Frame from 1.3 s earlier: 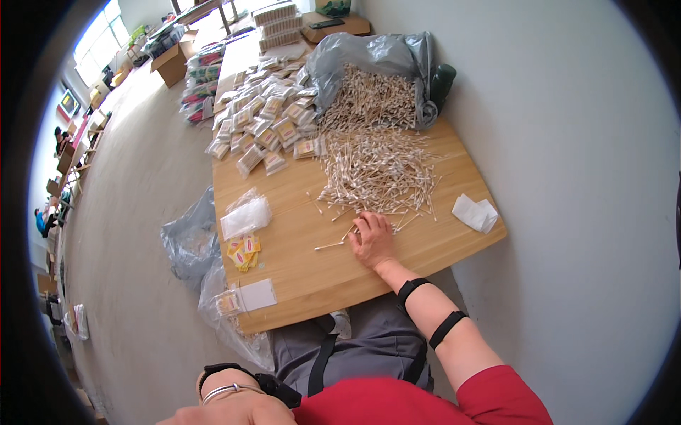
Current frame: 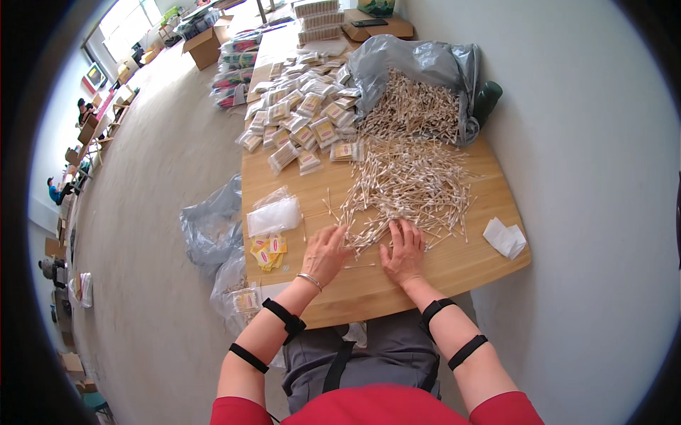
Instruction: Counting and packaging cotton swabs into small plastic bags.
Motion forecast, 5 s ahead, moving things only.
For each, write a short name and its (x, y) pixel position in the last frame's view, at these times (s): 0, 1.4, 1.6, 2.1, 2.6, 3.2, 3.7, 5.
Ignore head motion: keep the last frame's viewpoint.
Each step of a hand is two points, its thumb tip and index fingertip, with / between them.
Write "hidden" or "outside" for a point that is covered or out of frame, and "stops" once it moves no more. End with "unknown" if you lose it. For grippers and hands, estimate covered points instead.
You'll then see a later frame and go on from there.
bunch of cotton swabs: hidden (340, 243) (338, 244) (350, 251) (349, 252) (337, 265) (352, 260) (333, 269)
left hand: (346, 251)/(346, 229) (336, 248)/(333, 236) (334, 249)/(332, 241) (340, 258)/(338, 247) (343, 258)/(343, 251) (334, 216)/(337, 209) (346, 261)/(344, 253) (302, 252)/(307, 240)
right hand: (384, 247)/(391, 224) (381, 243)/(389, 218) (376, 254)/(380, 225) (379, 262)/(379, 244) (351, 255)/(354, 245) (345, 264)/(348, 259) (361, 254)/(359, 243) (330, 293)/(336, 252)

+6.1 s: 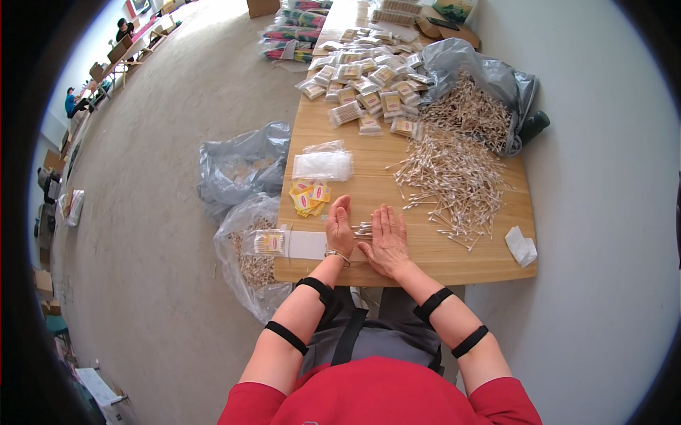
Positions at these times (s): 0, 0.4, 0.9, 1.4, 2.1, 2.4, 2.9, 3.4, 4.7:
single cotton swab: hidden hidden hidden hidden hidden hidden (371, 210) (369, 209) (290, 233)
left hand: (338, 205)/(346, 196) (336, 205)/(344, 196) (337, 205)/(345, 196) (337, 204)/(346, 197) (339, 203)/(348, 197) (339, 203)/(347, 198) (365, 210)/(364, 205) (367, 209)/(362, 202) (289, 257)/(292, 245)
right hand: (359, 243)/(377, 209) (364, 224)/(368, 201) (364, 224)/(364, 222) (364, 227)/(365, 223) (367, 227)/(371, 223) (367, 228)/(371, 225) (374, 219)/(376, 216) (369, 218)/(373, 217) (369, 226)/(367, 220)

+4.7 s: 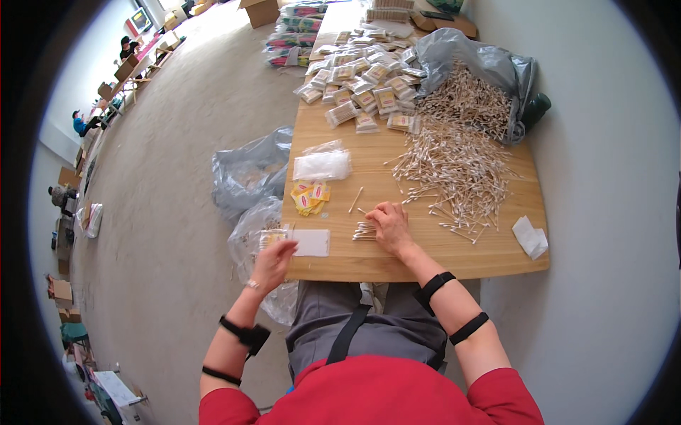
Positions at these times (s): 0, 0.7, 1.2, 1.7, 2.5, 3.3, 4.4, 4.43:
left hand: (292, 255)/(296, 244) (372, 243)/(371, 215) (341, 217)/(336, 202) (334, 211)/(336, 199) (346, 208)/(350, 197) (337, 208)/(346, 197) stops
right hand: (371, 223)/(369, 217) (396, 220)/(396, 201) (355, 240)/(363, 209) (351, 256)/(362, 220) (379, 216)/(387, 195) (354, 256)/(361, 220) (378, 212)/(378, 193) (377, 214)/(376, 196)

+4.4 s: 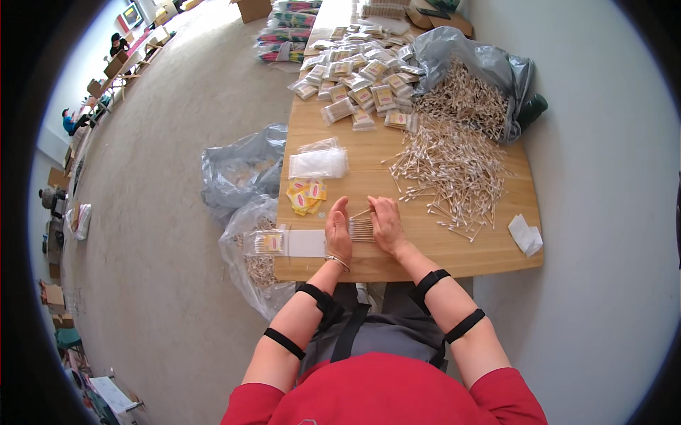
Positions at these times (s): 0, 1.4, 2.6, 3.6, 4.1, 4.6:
left hand: (335, 210)/(343, 197) (358, 260)/(359, 235) (370, 259)/(357, 227) (370, 251)/(355, 222) (360, 246)/(355, 219) (359, 226)/(359, 210)
right hand: (375, 213)/(374, 195) (356, 252)/(370, 210) unknown

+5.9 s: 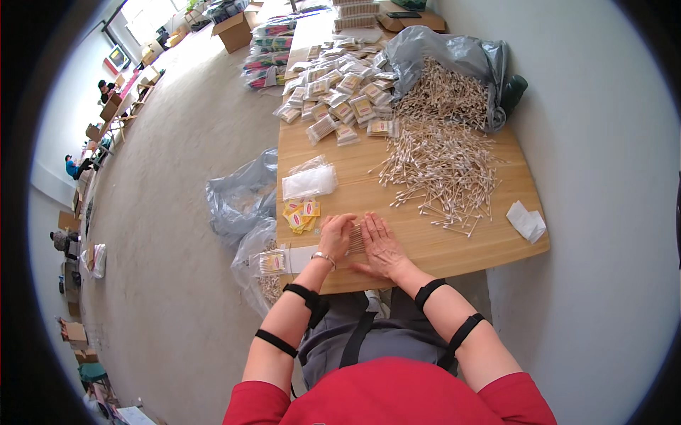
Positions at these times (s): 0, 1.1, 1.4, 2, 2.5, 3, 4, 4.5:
bunch of cotton swabs: (356, 238) (351, 242) (349, 241) (352, 240) (351, 241) (352, 241) (328, 248) (319, 252)
left hand: (349, 223)/(352, 217) (327, 229)/(337, 214) (327, 229)/(337, 214) (324, 231)/(335, 216) (327, 231)/(336, 216) (326, 230)/(337, 216) (302, 240)/(315, 224) (297, 243)/(306, 228)
right hand: (352, 266)/(366, 219) (351, 258)/(361, 222) (350, 258)/(358, 222) (355, 250)/(362, 218) (361, 229)/(368, 205) (350, 263)/(359, 226) (328, 269)/(337, 234) unknown

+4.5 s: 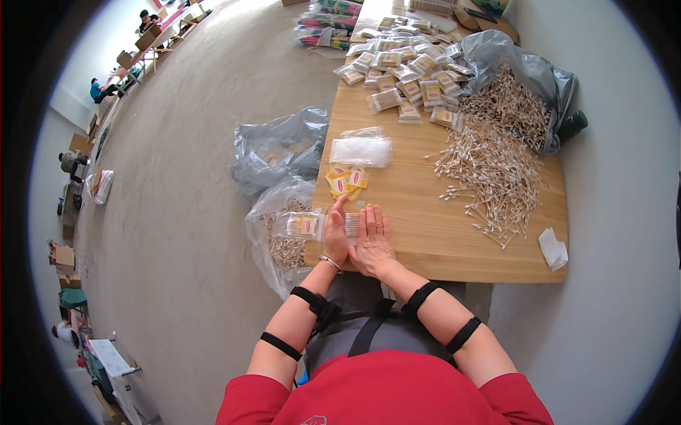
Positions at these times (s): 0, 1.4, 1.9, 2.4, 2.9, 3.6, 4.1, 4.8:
bunch of cotton swabs: (353, 225) (327, 227) (325, 226) (302, 227) hidden hidden hidden hidden
handful of loose cotton swabs: hidden hidden hidden hidden hidden (423, 195) (433, 194) (437, 201)
left hand: (334, 211)/(343, 197) (298, 208)/(305, 220) (287, 206)/(302, 210) (283, 209)/(303, 203) (277, 214)/(272, 204) (412, 226)/(414, 203) (414, 228)/(419, 212) (408, 221)/(413, 203)

